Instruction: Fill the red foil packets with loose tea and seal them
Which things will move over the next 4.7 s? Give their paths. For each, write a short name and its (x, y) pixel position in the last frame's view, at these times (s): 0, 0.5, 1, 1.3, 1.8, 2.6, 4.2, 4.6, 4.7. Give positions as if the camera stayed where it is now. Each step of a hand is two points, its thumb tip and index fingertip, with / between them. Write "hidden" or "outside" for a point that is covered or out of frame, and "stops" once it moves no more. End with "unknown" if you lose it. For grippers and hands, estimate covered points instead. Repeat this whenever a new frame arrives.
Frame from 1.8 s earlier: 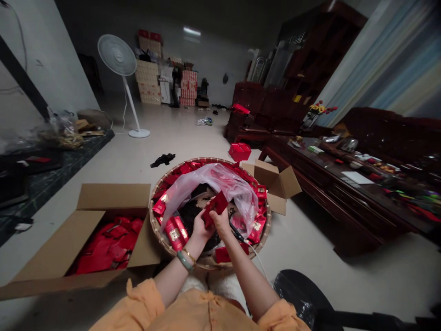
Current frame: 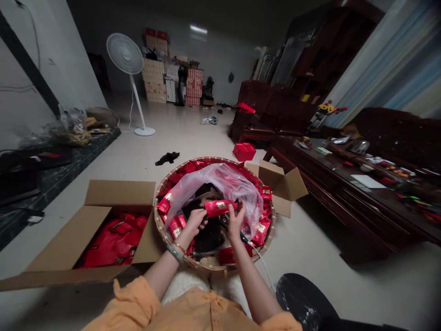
red foil packet with gold label: (220, 208) (210, 226) (208, 230) (206, 232) (208, 229) (205, 221) hidden hidden hidden
left hand: (212, 211)/(209, 214) (204, 215)/(202, 218) (203, 207)/(203, 210) (196, 194)/(199, 197) (190, 196)/(199, 198) (189, 195)/(196, 192) (206, 222)/(209, 222) stops
right hand: (231, 206)/(233, 199) (208, 226)/(205, 217) (207, 226)/(205, 224) (204, 226)/(202, 225) (204, 219)/(202, 219) (203, 219)/(201, 217) (213, 220)/(209, 219) (236, 217)/(226, 210) (234, 218)/(226, 212)

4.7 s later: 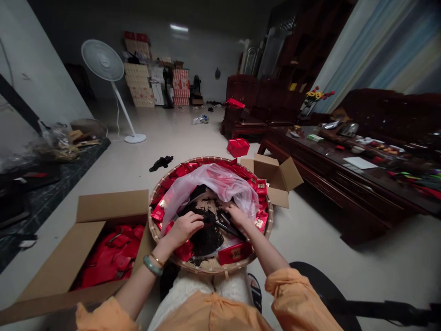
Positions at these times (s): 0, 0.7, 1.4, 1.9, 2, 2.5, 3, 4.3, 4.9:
left hand: (200, 226)/(205, 227) (199, 224)/(204, 225) (197, 224)/(201, 225) (196, 224)/(201, 220) (195, 225)/(198, 222) (202, 231)/(204, 229) (201, 219)/(202, 211) (202, 222)/(202, 224) (200, 212)/(201, 208)
right hand: (231, 217)/(223, 212) (215, 206)/(211, 204) (207, 211)/(203, 208) (204, 224)/(205, 221) (202, 226)/(204, 223) (206, 227)/(207, 224) (208, 221)/(208, 221) (207, 226)/(207, 222) (205, 215)/(208, 214)

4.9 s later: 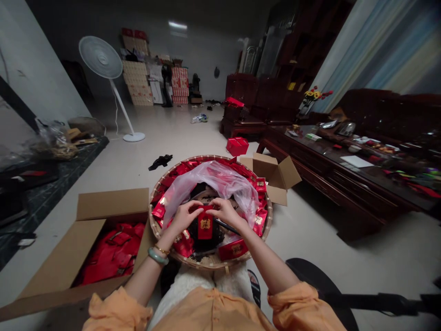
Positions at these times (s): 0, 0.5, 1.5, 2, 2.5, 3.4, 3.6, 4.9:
red foil packet with gold label: (205, 225) (205, 228) (205, 233) (206, 240) stops
black corded handheld heat sealer: (226, 226) (226, 226) hidden hidden hidden (218, 215) stops
left hand: (202, 209)/(202, 205) (203, 210)/(203, 211) (215, 224)/(213, 220) (215, 232)/(214, 227) (214, 231)/(212, 226) (214, 234)/(214, 226) (215, 233)/(214, 228) (203, 219)/(213, 229)
right hand: (206, 211)/(209, 210) (207, 210)/(209, 205) (204, 210)/(205, 212) (200, 216)/(208, 219) (208, 206)/(211, 214) (212, 217)/(211, 214) stops

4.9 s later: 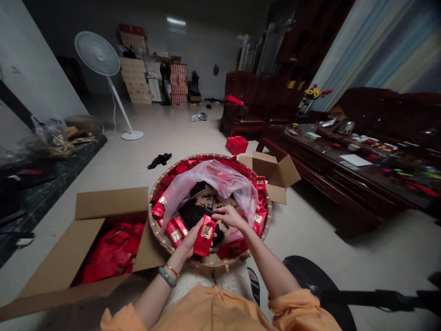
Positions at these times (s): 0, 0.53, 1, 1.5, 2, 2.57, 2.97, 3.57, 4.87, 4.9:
red foil packet with gold label: (205, 236) (204, 236) (202, 233) (202, 240) (202, 237) (164, 228) (167, 227) (172, 225) stops
red foil packet with gold label: (181, 226) (181, 226) (181, 226) (181, 226) (181, 226) (181, 226) (182, 230) (197, 225) (200, 221) (200, 221)
black corded handheld heat sealer: (218, 215) (218, 215) (225, 217) (232, 219) stops
left hand: (203, 218)/(213, 228) (202, 218)/(212, 229) (199, 217)/(210, 227) (207, 220)/(207, 217) (200, 213)/(205, 217) (178, 232)/(178, 219) (173, 232)/(177, 223) (194, 226)/(196, 229) (191, 219)/(192, 215) (190, 217)/(191, 214)
right hand: (212, 217)/(210, 216) (212, 217)/(210, 214) (223, 218)/(227, 210) (206, 218)/(209, 222) (211, 215)/(214, 217) (226, 194)/(226, 192) (190, 247)/(188, 241) (208, 216)/(207, 207) (211, 219)/(207, 218) (211, 219)/(207, 219)

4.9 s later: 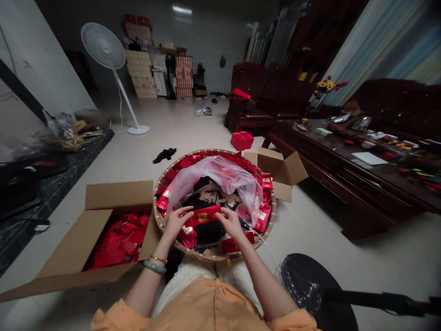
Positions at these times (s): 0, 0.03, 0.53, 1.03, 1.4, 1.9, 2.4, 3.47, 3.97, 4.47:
red foil packet with gold label: (203, 216) (203, 216) (202, 223) (200, 228) (204, 224) (201, 221) (198, 222) (189, 218) (184, 224) (189, 222)
left hand: (194, 213)/(195, 209) (193, 211)/(194, 208) (192, 210)/(195, 206) (187, 214)/(191, 207) (200, 230)/(206, 215) (197, 227)/(200, 213) (198, 224)/(205, 214) (178, 222)/(180, 223) (180, 223)/(181, 224) (186, 221)/(189, 221)
right hand: (214, 214)/(211, 213) (214, 214)/(210, 213) (212, 219)/(204, 222) (209, 224)/(200, 227) (206, 213)/(198, 221) (204, 207)/(195, 219) (197, 215)/(194, 224) (205, 227)/(201, 210) (203, 218)/(199, 205) unknown

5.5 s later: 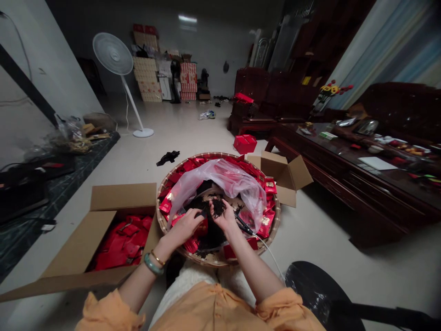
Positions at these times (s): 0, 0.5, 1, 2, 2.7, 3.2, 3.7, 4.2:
handful of dark loose tea: (218, 208) (214, 207) (208, 211) (205, 217) hidden hidden hidden hidden
left hand: (198, 222)/(205, 221) (201, 223)/(209, 222) (203, 225)/(205, 226) (200, 225)/(204, 225) (201, 227)/(204, 225) (197, 225)/(203, 219) (198, 222)/(202, 215) (196, 226)/(197, 226)
right hand: (221, 200)/(216, 199) (219, 198)/(214, 198) (217, 196)/(207, 200) (206, 210)/(199, 210) (206, 223)/(203, 222) (205, 227)/(202, 222) (215, 222)/(211, 219) (223, 239)/(218, 230)

